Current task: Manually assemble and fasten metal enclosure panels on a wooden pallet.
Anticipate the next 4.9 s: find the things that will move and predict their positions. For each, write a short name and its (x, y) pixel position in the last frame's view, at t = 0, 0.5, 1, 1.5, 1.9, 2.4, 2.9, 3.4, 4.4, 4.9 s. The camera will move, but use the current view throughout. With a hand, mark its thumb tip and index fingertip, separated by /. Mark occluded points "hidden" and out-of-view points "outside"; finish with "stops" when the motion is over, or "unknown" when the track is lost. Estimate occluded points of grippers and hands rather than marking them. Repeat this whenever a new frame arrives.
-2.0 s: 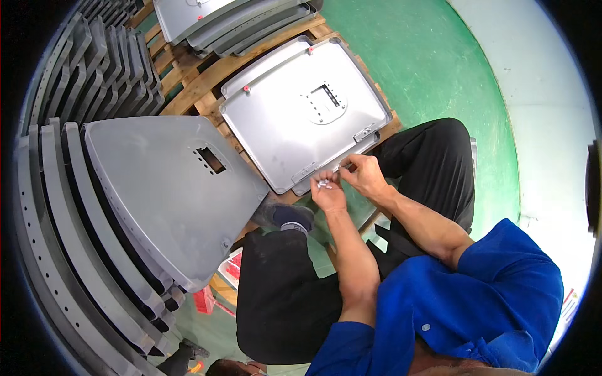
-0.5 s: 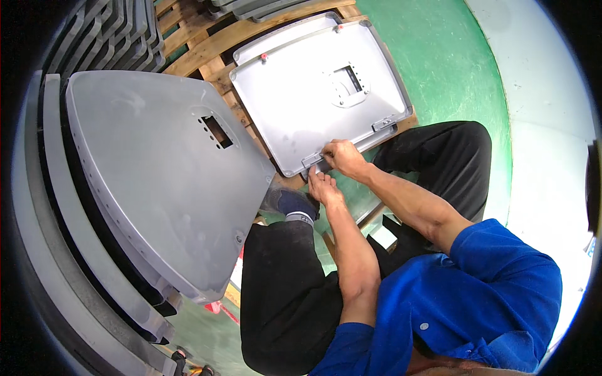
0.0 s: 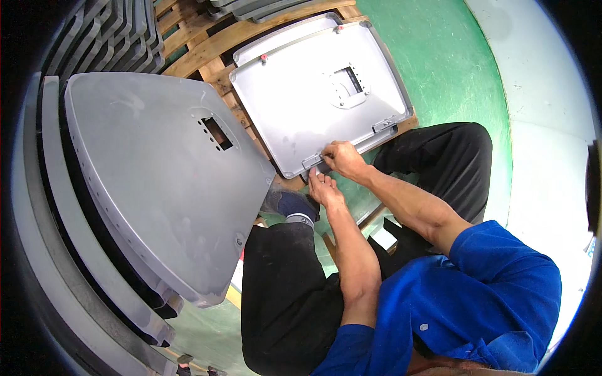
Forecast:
left hand: (312, 170)/(314, 166) (312, 170)/(314, 167) (310, 172)/(315, 170) (311, 162)/(331, 151) (316, 159)/(338, 149) (317, 167)/(325, 159) (314, 168)/(316, 167) (308, 166)/(310, 162) (301, 162)/(310, 163) (298, 159)/(306, 166)
right hand: (327, 157)/(325, 154) (325, 159)/(325, 158) (327, 158)/(327, 159) (338, 172)/(329, 164) (342, 172)/(334, 167) (340, 147)/(338, 142) (324, 158)/(323, 156) (318, 167)/(318, 162) (312, 169)/(312, 164) (364, 149)/(370, 154)

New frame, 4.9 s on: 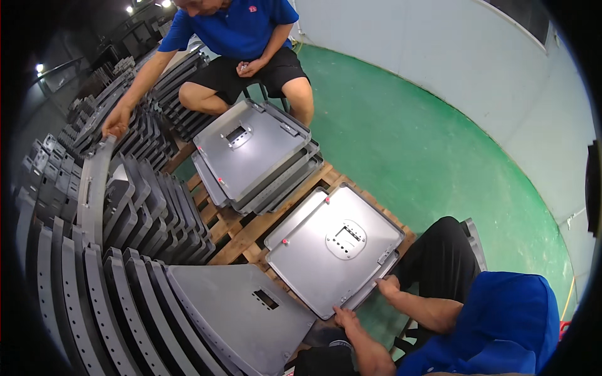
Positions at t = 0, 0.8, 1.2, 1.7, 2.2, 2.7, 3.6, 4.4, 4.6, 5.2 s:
gray metal panel with red plugs: (334, 250) (336, 248) (342, 252) (350, 249) (281, 187) (251, 145) (243, 148) (238, 144) stops
handful of small white caps: hidden hidden hidden hidden hidden hidden hidden (341, 283) (350, 293) (355, 296)
left hand: (332, 305)/(340, 307) (338, 304)/(340, 310) (332, 312)/(335, 318) (342, 313)/(344, 320) (268, 263)/(274, 274) (228, 187)/(230, 195) (216, 195)/(226, 194) (326, 272)/(340, 268) (339, 283)/(349, 280) (348, 288)/(356, 288)
right hand: (376, 279)/(385, 280) (371, 263)/(372, 261) (375, 271)/(376, 260) (385, 270)/(385, 256) (322, 212)/(321, 198) (272, 148)/(275, 145) (272, 154)/(271, 157) (368, 288)/(360, 282) (374, 302)/(369, 292) (382, 310)/(377, 302)

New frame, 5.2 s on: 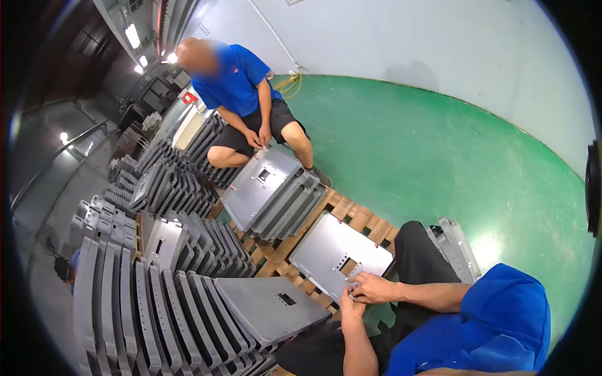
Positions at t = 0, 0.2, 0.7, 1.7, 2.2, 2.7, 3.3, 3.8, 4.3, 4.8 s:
handful of small white caps: (351, 290) (352, 289) (355, 297) (360, 295) (358, 298) (365, 295) (367, 298) (352, 299) (340, 294) (343, 296)
left hand: (345, 285)/(351, 285) (347, 284)/(352, 286) (348, 288)/(353, 288) (353, 287)/(357, 288) (353, 290)/(356, 290) (357, 287)/(361, 286) (361, 293)/(363, 290) (347, 295)/(346, 293) (333, 292)/(336, 287) (339, 295)/(340, 290)
right hand: (358, 300)/(355, 293) (359, 297)/(358, 292) (359, 289)/(358, 281) (358, 285)/(357, 283) (358, 290)/(357, 287) (362, 286)/(362, 284) (382, 265)/(383, 265) (338, 268)/(339, 267) (312, 263)/(311, 263) (307, 264)/(307, 263)

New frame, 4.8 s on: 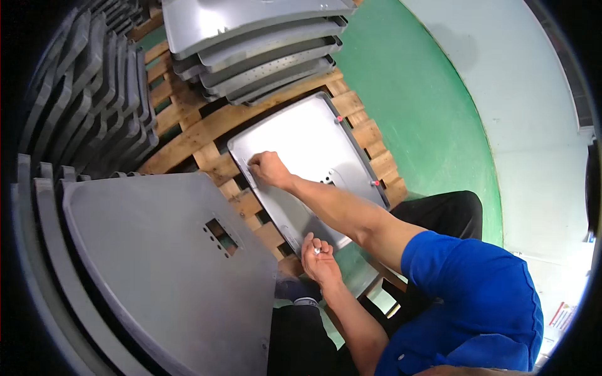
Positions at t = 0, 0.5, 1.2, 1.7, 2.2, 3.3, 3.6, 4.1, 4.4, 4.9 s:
left hand: (311, 247)/(311, 236) (305, 243)/(312, 237) (300, 244)/(313, 247) stops
right hand: (253, 166)/(251, 164) (249, 170)/(247, 169) (249, 177)/(248, 175) (249, 175)/(248, 173) (248, 173)/(248, 171) (246, 178)/(246, 176) stops

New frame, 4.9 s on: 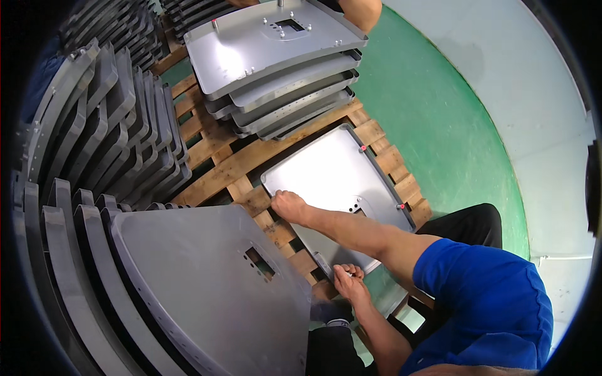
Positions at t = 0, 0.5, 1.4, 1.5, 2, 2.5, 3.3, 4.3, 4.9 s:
handful of small white caps: (349, 274) (344, 274) (342, 279) (342, 279) (344, 277) (344, 277) (341, 273) hidden (375, 265)
left hand: (334, 267)/(346, 269) (332, 265)/(345, 269) (323, 273)/(339, 276) (328, 272)/(341, 274) (337, 272)/(336, 262) (337, 273)/(338, 265) (340, 267)/(334, 254) (366, 251)/(372, 236) (366, 255)/(370, 255)
right hand: (280, 208)/(282, 206) (304, 236)/(300, 234) (323, 243)/(322, 243) (311, 222)/(310, 222) (289, 204)/(288, 202) (287, 205)/(285, 203) (307, 232)/(301, 226) (376, 262)/(370, 250) (380, 263)/(376, 252)

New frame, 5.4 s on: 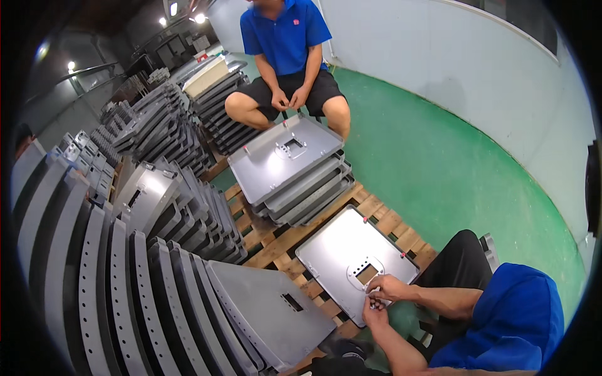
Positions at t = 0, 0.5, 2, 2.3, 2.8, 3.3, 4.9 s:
handful of small white caps: (374, 305) hidden hidden (355, 325) (357, 314) (353, 317) hidden
left hand: (365, 298)/(370, 299) (361, 307)/(364, 303) (349, 321)/(354, 320) (344, 326)/(350, 315) (343, 315)/(348, 299) (345, 312)/(348, 299) (356, 314)/(362, 313)
right hand: (372, 296)/(369, 292) (362, 299)/(363, 297) (350, 299)/(348, 299) (349, 303)/(346, 301) (360, 309)/(350, 306) (355, 313)/(350, 306) (362, 310)/(358, 309)

